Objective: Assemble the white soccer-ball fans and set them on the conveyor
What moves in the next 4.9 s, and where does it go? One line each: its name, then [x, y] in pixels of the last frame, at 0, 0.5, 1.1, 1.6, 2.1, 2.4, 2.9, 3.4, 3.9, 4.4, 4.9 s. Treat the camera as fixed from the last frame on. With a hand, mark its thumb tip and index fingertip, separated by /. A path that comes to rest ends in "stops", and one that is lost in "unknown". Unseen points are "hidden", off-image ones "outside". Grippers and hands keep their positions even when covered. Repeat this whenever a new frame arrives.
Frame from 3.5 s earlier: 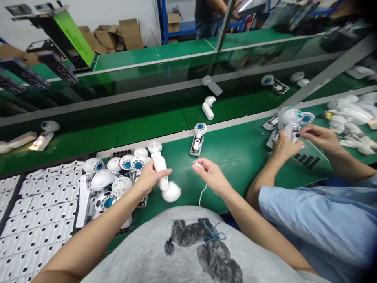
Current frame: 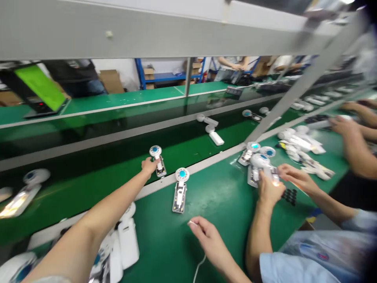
white charging cable: [200, 263] [193, 263] [184, 262] outside outside outside outside outside outside outside outside
white soccer-ball fan: [25, 191] [41, 182] [90, 168] [98, 209] [112, 254] [133, 274] [135, 264] [134, 252] [141, 255] [146, 264] [150, 245]

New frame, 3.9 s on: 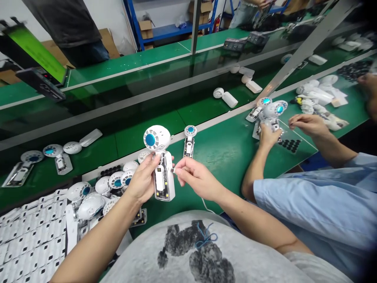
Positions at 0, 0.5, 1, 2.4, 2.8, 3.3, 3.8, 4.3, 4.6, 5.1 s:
white charging cable: [204, 204] [203, 204] [200, 198] [211, 172] [181, 154] [197, 171] [215, 191] [201, 197] [168, 173] [198, 196]
white soccer-ball fan: [161, 163] [165, 170] [165, 161] [155, 123] [155, 123] [155, 133] [191, 139] stops
white soccer-ball fan: [84, 141] [84, 141] [84, 141] hidden hidden [115, 114] [138, 126] [162, 151] [168, 159] [159, 159]
left hand: [162, 155]/[165, 153] [172, 164]/[172, 159] [172, 155]/[170, 151] unknown
right hand: [176, 170]/[177, 174] [176, 176]/[179, 181] [174, 167]/[177, 171] [204, 149]/[204, 154] [178, 154]/[180, 151] [156, 151]/[162, 143] [193, 149]/[198, 143] [179, 158]/[178, 161] [169, 173]/[168, 176] [172, 163]/[173, 167]

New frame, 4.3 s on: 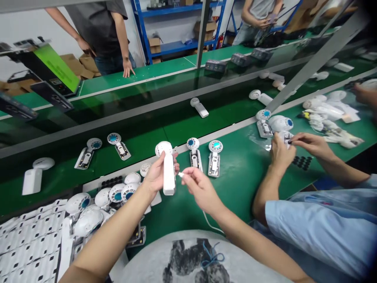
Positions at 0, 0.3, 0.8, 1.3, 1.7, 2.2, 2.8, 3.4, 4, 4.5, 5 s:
white charging cable: [207, 221] [172, 190] [204, 219] [205, 220] [202, 213] [208, 194] [208, 185] [210, 195] [210, 213] [206, 201] [205, 188]
white soccer-ball fan: [167, 167] [174, 177] [164, 175] [166, 177] [171, 173] [154, 149] [176, 121] stops
white soccer-ball fan: [118, 146] [118, 146] [118, 146] [118, 146] [118, 146] [118, 146] [151, 130] [168, 140] [175, 165] [161, 151] [177, 125]
white soccer-ball fan: [88, 153] [88, 153] [88, 153] [88, 153] [88, 153] [88, 153] [88, 153] [88, 153] [88, 153] [88, 153] [147, 129]
left hand: [165, 152]/[176, 155] [176, 164]/[183, 167] [167, 163]/[176, 163] [177, 168]/[181, 171] [179, 165]/[180, 170] [163, 144]/[164, 148] [165, 126]/[158, 125] [173, 135]/[171, 141] [189, 161]/[187, 161] [170, 147]/[168, 145] [166, 130]/[161, 128]
right hand: [185, 174]/[183, 177] [173, 190]/[172, 194] [176, 179]/[177, 183] [176, 184]/[178, 189] [178, 180]/[181, 186] [191, 163]/[194, 169] [198, 159]/[198, 168] [188, 161]/[187, 166] [183, 176]/[185, 181] [187, 167]/[189, 171] [191, 161]/[193, 168]

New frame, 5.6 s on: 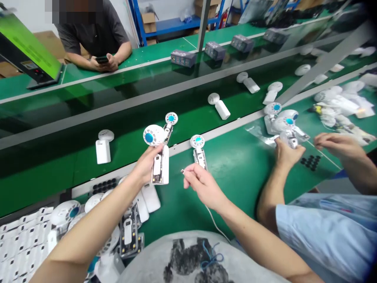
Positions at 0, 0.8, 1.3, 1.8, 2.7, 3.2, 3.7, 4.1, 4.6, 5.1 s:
white charging cable: [213, 220] [213, 237] [207, 216] [206, 205] [215, 251] [213, 246] [216, 217] [211, 209] [212, 230] [223, 258]
white soccer-ball fan: [158, 154] [172, 187] [147, 135] [233, 105] stops
white soccer-ball fan: [104, 146] [104, 146] [104, 146] [120, 135] [164, 233] [169, 210] [125, 134] [174, 121] stops
white soccer-ball fan: [151, 197] [151, 197] [151, 197] [151, 197] [151, 197] [151, 197] [151, 197] [151, 197] [153, 193] [168, 203]
left hand: [164, 144]/[163, 147] [186, 180]/[184, 168] [151, 130]/[151, 131] [133, 135]/[126, 132] [177, 179]/[176, 181] [177, 184]/[176, 178] [136, 126]/[136, 130] [151, 142]/[140, 135] [162, 181]/[156, 169] [160, 159]/[171, 167]
right hand: [185, 172]/[185, 177] [178, 194]/[182, 199] [186, 177]/[191, 182] [189, 169]/[190, 176] [181, 198]/[184, 203] [177, 199]/[181, 203] [208, 175]/[209, 177] [201, 172]/[202, 176] [194, 186]/[194, 190] [192, 202]/[193, 205]

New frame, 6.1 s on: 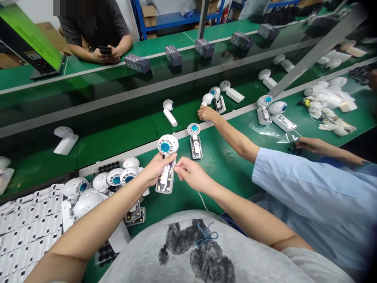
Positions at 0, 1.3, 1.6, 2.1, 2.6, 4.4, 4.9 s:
white charging cable: [202, 200] [191, 173] [196, 183] [206, 207] [206, 208] [193, 173] [197, 178]
white soccer-ball fan: [167, 163] [169, 105] stops
white soccer-ball fan: [65, 140] [98, 130] [132, 127] [157, 160] [162, 168] [177, 114] [177, 114]
white soccer-ball fan: [4, 175] [4, 175] [4, 175] [4, 175] [4, 175] hidden [67, 144]
left hand: [180, 156]/[177, 159] [106, 122]/[108, 123] [140, 128]/[144, 124] [172, 152]/[167, 152] [180, 159]/[174, 158] unknown
right hand: [174, 168]/[177, 171] [178, 152]/[182, 161] [178, 154]/[181, 161] [175, 169]/[176, 173] [175, 174]/[178, 178] [182, 155]/[186, 162] [186, 154]/[189, 161]

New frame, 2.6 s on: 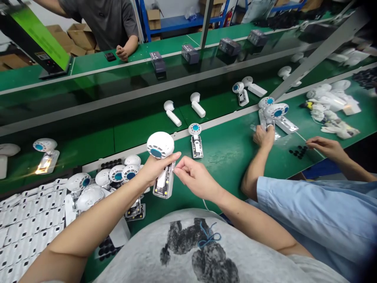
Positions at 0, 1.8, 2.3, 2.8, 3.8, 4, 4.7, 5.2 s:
white charging cable: [205, 204] [194, 171] [197, 176] [196, 176] [202, 198] [202, 198] [204, 182] [198, 187]
white soccer-ball fan: [163, 164] [179, 114] stops
white soccer-ball fan: [47, 156] hidden [73, 140] [83, 137] [164, 151] [168, 156] [150, 120] [159, 119]
right hand: [175, 170]/[179, 174] [183, 154]/[187, 161] [187, 152]/[190, 159] [187, 150]/[189, 159] [175, 163]/[177, 167] [175, 166]/[178, 169] [194, 154]/[196, 159] [185, 157]/[187, 162]

